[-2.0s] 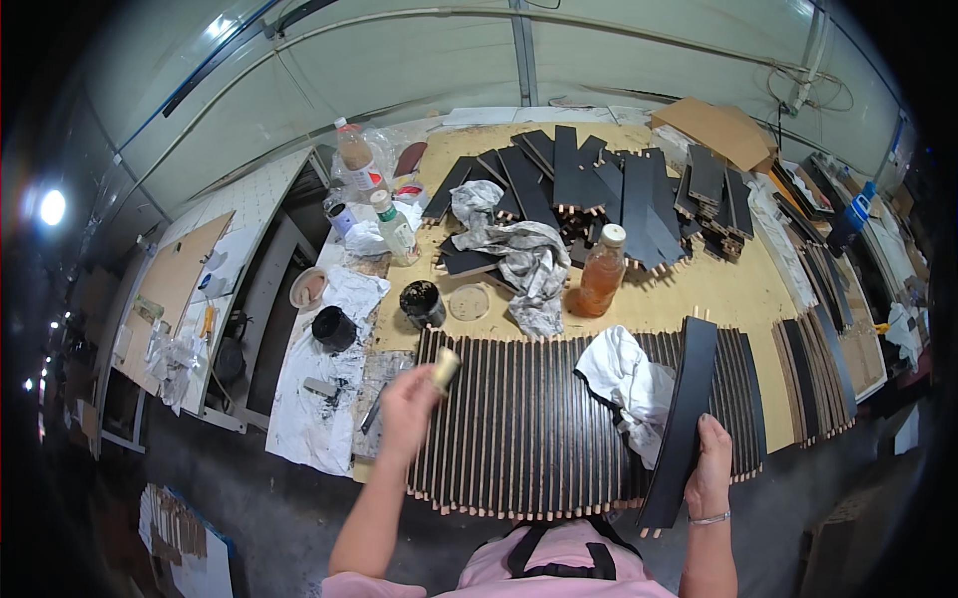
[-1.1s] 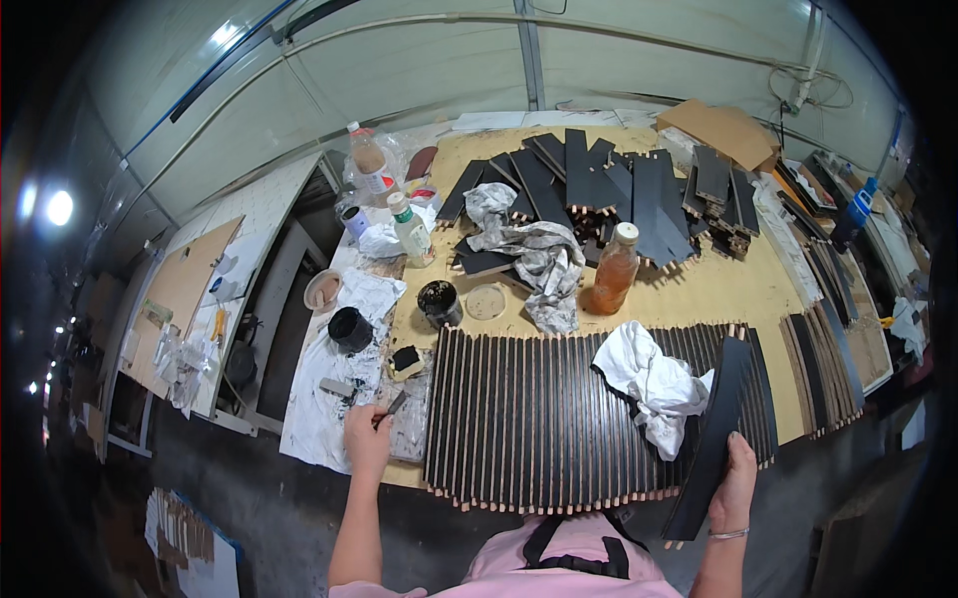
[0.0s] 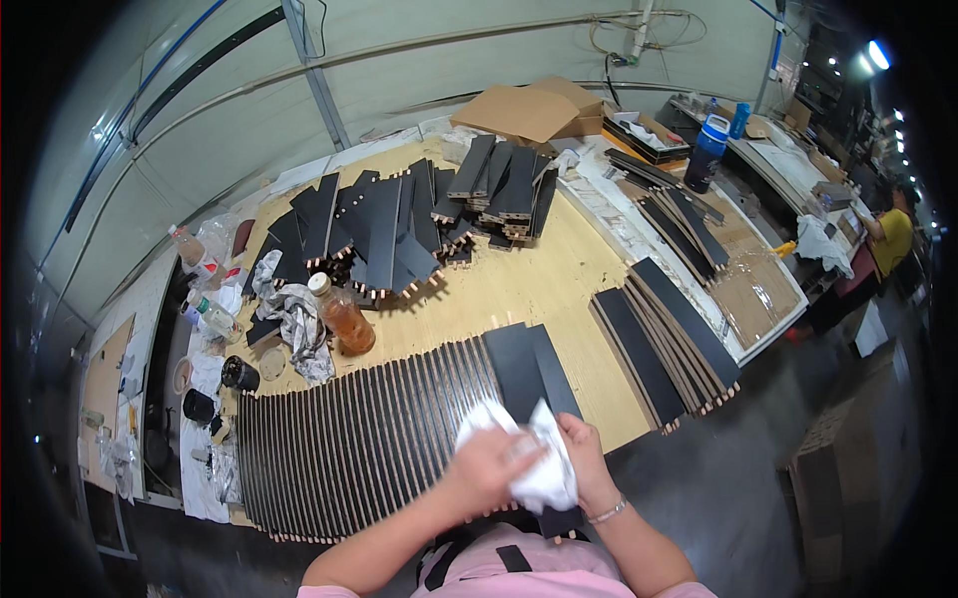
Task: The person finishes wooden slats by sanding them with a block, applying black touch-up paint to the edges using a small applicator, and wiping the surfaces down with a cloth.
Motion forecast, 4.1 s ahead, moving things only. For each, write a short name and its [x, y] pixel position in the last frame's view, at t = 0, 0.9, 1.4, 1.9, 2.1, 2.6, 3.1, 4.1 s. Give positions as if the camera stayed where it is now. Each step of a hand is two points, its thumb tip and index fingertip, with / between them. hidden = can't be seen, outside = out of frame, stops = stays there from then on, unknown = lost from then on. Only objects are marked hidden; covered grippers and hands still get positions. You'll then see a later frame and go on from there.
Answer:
black wooden slat with dowels: [545, 431] [596, 377] [574, 417] [585, 410] [576, 447] [608, 416] [629, 376] [628, 378]
white cloth: [524, 453] [530, 414] [487, 319] [452, 334] [580, 397] [461, 353] [620, 446] [573, 452]
left hand: [512, 461]/[534, 434] [531, 425]/[530, 392] [493, 313]/[490, 298] [459, 318]/[461, 313] [580, 401]/[580, 370] [474, 339]/[468, 328] [595, 476]/[626, 445] [562, 463]/[579, 448]
right hand: [542, 427]/[534, 432] [607, 384]/[602, 379] [591, 425]/[587, 419] [603, 425]/[603, 411] [596, 435]/[596, 425] [596, 435]/[616, 393] [655, 363]/[613, 374] [657, 344]/[613, 359]

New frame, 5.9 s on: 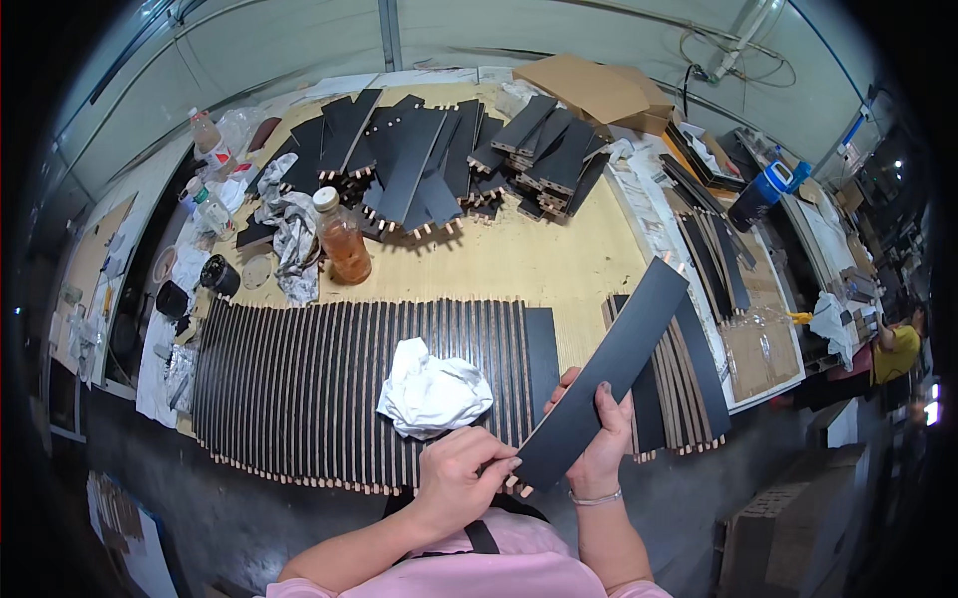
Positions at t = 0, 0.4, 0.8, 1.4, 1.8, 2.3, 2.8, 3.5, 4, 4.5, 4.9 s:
black wooden slat with dowels: [603, 375] [584, 378] [540, 375] [373, 368] [340, 371] [386, 373] [430, 385] [446, 402] [441, 414] [439, 412] [437, 405]
small black paint applicator: hidden hidden hidden [200, 285] [211, 273] [235, 328] [318, 442] [327, 463] stops
left hand: [511, 463]/[510, 454] [512, 465]/[511, 463] [477, 463]/[481, 465] [200, 291]/[200, 286] [211, 279]/[205, 274] [221, 325]/[227, 329] [305, 442]/[323, 427] [312, 455]/[317, 456] [306, 457]/[308, 458] [309, 457]/[308, 455] [306, 449]/[304, 450]
right hand: [600, 384]/[590, 371] [587, 382]/[572, 372] [545, 378]/[521, 373] [366, 379]/[371, 361] [330, 383]/[340, 367] [374, 380]/[384, 364] [416, 393]/[423, 375] [430, 408]/[431, 392] [427, 419]/[429, 403] [423, 415]/[430, 400] [418, 408]/[430, 391]

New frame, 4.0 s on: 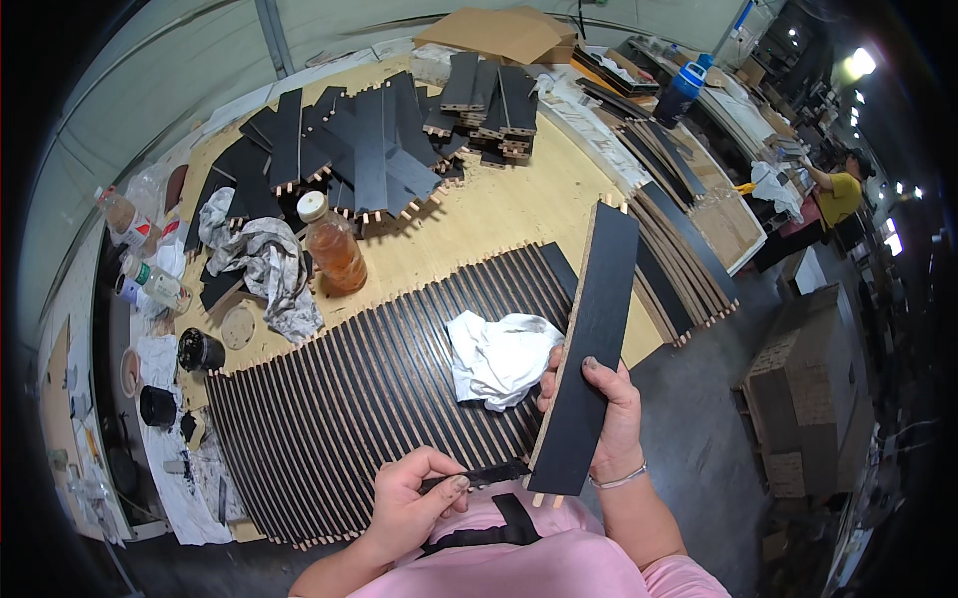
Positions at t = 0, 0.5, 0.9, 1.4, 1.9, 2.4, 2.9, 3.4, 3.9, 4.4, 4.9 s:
black wooden slat with dowels: [590, 353] [585, 353] [579, 349] [563, 349] [555, 350] [546, 351] [549, 355] [553, 358] [566, 357] [570, 366] [623, 362]
white cloth: [501, 357] [501, 357] [501, 357] [501, 357] [501, 357] [501, 357] [501, 357] [501, 357] [501, 357] [501, 357] [536, 352]
small black paint applicator: [481, 475] [478, 473] [475, 475] [493, 469] [501, 478] [507, 490] [509, 486] [508, 493] hidden hidden hidden
left hand: [459, 479]/[459, 479] [458, 478]/[456, 477] [450, 473]/[449, 475] [464, 472]/[463, 466] [474, 479]/[476, 473] [474, 491]/[477, 483] [477, 491]/[481, 481] [477, 495]/[480, 485] [249, 403]/[250, 391] [248, 355]/[242, 331] [518, 381]/[552, 357]
right hand: [582, 363]/[568, 351] [575, 362]/[564, 348] [565, 360]/[558, 341] [553, 362]/[539, 338] unknown

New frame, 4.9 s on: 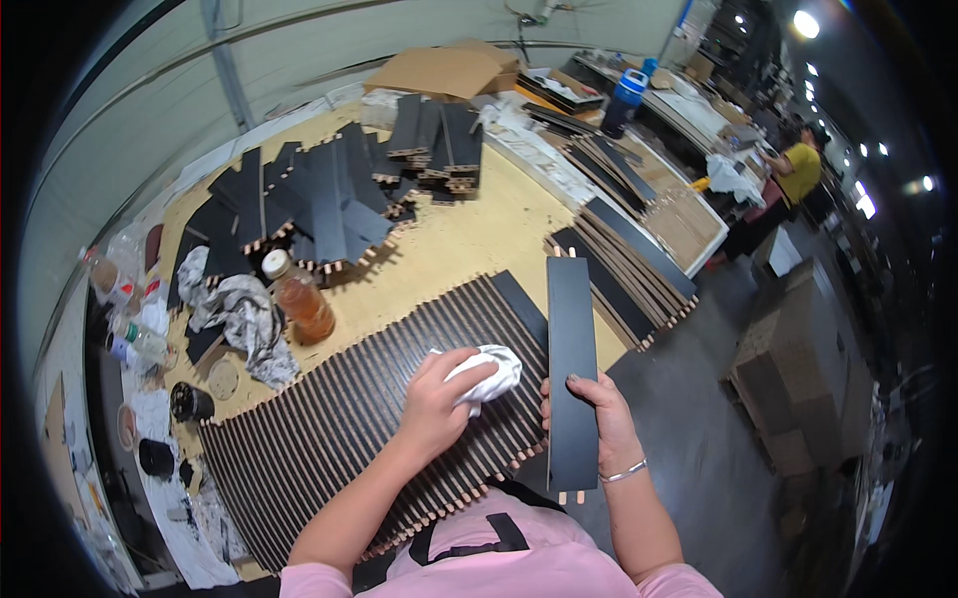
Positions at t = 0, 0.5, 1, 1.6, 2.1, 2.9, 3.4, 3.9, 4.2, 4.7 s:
black wooden slat with dowels: [572, 374] [566, 363] [582, 317] [601, 279] stops
black wooden slat with dowels: [524, 311] [524, 311] [524, 311] [554, 313] [597, 309] [483, 398] [471, 427] [456, 429] [488, 461] [521, 366]
white cloth: [485, 375] [538, 429] [441, 395] [438, 395] [461, 427] [491, 385] [465, 360] [489, 409] [401, 381] [431, 438]
left hand: [469, 403]/[496, 378] [507, 457]/[542, 441] [437, 419]/[457, 399] [438, 417]/[455, 397] [457, 427]/[467, 409] [475, 394]/[486, 362] [457, 382]/[459, 338] [496, 430]/[495, 383] [396, 369]/[393, 364] [415, 402]/[425, 394]
right hand: [565, 382]/[556, 372] [566, 366]/[554, 359] [573, 331]/[594, 287] [544, 346]/[547, 321] [578, 333]/[570, 322] [513, 390]/[481, 410] [512, 417]/[480, 423] [512, 415]/[481, 434] [526, 406]/[485, 431] [537, 358]/[519, 363]

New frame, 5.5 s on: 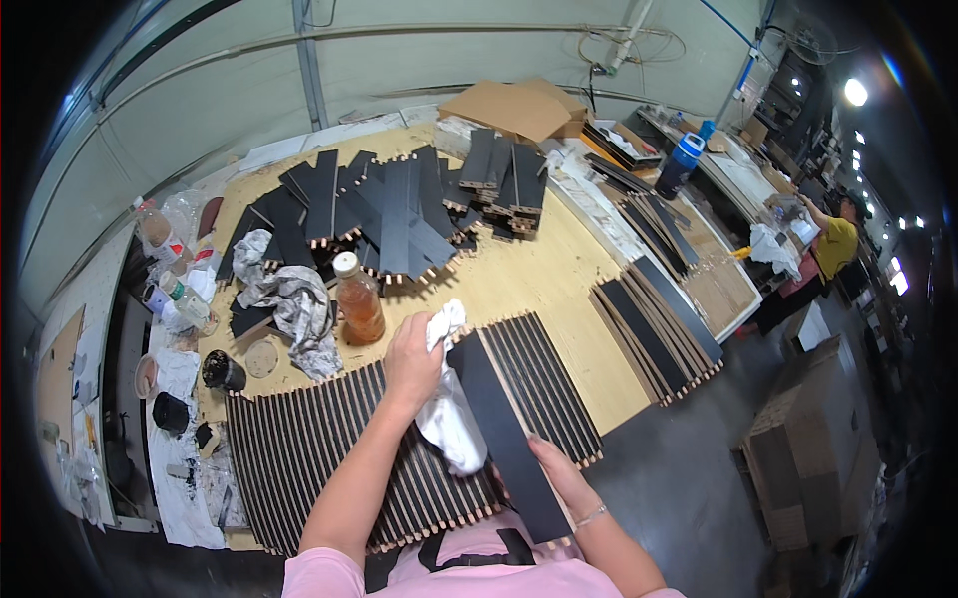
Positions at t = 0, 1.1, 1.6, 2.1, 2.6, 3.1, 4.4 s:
black wooden slat with dowels: [507, 434] [384, 461] [337, 456] [332, 459] [334, 460] [350, 472] [329, 457]
small black paint applicator: hidden [209, 375] [214, 368] [199, 375] [225, 387] [219, 371] [221, 368]
left hand: [447, 353]/[437, 330] [213, 389]/[211, 381] [206, 372]/[208, 371] [188, 381]/[191, 383] [204, 396]/[209, 388] [211, 368]/[212, 372] [217, 364]/[217, 367]
right hand: [527, 439]/[500, 446] [381, 489]/[382, 460] [334, 502]/[341, 474] [334, 508]/[338, 477] [333, 515]/[349, 484] [348, 529]/[367, 497] [330, 512]/[341, 483]

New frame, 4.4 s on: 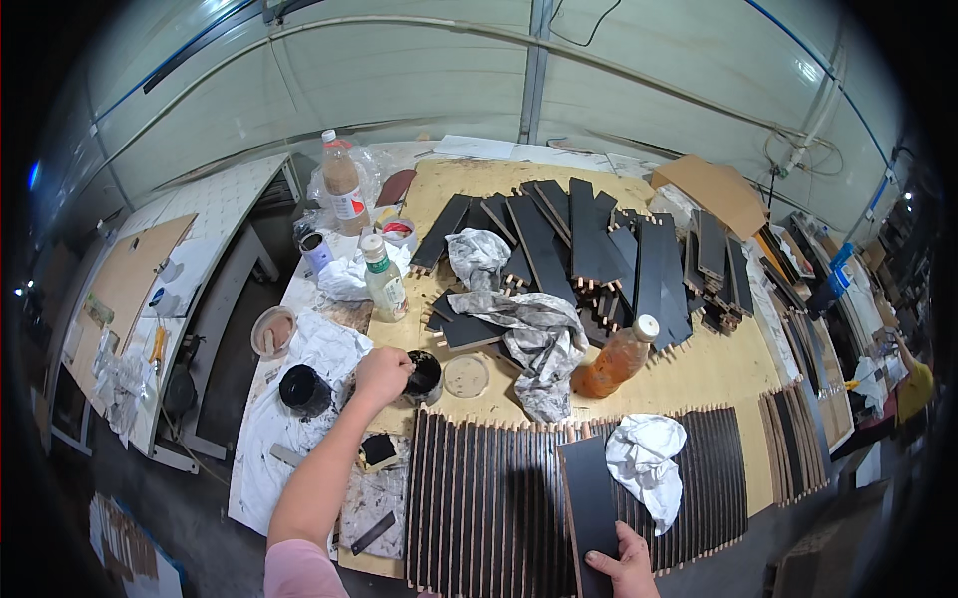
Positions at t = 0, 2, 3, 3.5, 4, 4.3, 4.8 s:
black wooden slat with dowels: [591, 520] [593, 525] [597, 521] [596, 524] [599, 530] [598, 533] [604, 540]
small black paint applicator: [415, 372] [431, 387] [430, 383] [429, 391] [425, 383] [442, 375] [443, 382]
left hand: [411, 367]/[407, 369] [421, 378]/[422, 379] [413, 379]/[418, 381] [413, 386]/[418, 388] [400, 383]/[406, 383] [436, 374]/[431, 375] [436, 374]/[436, 376]
right hand: [585, 577]/[592, 546] [585, 583]/[589, 552] [591, 566]/[598, 538] [591, 554]/[594, 529] [593, 559]/[596, 533] [590, 563]/[595, 534] [594, 584]/[598, 556]

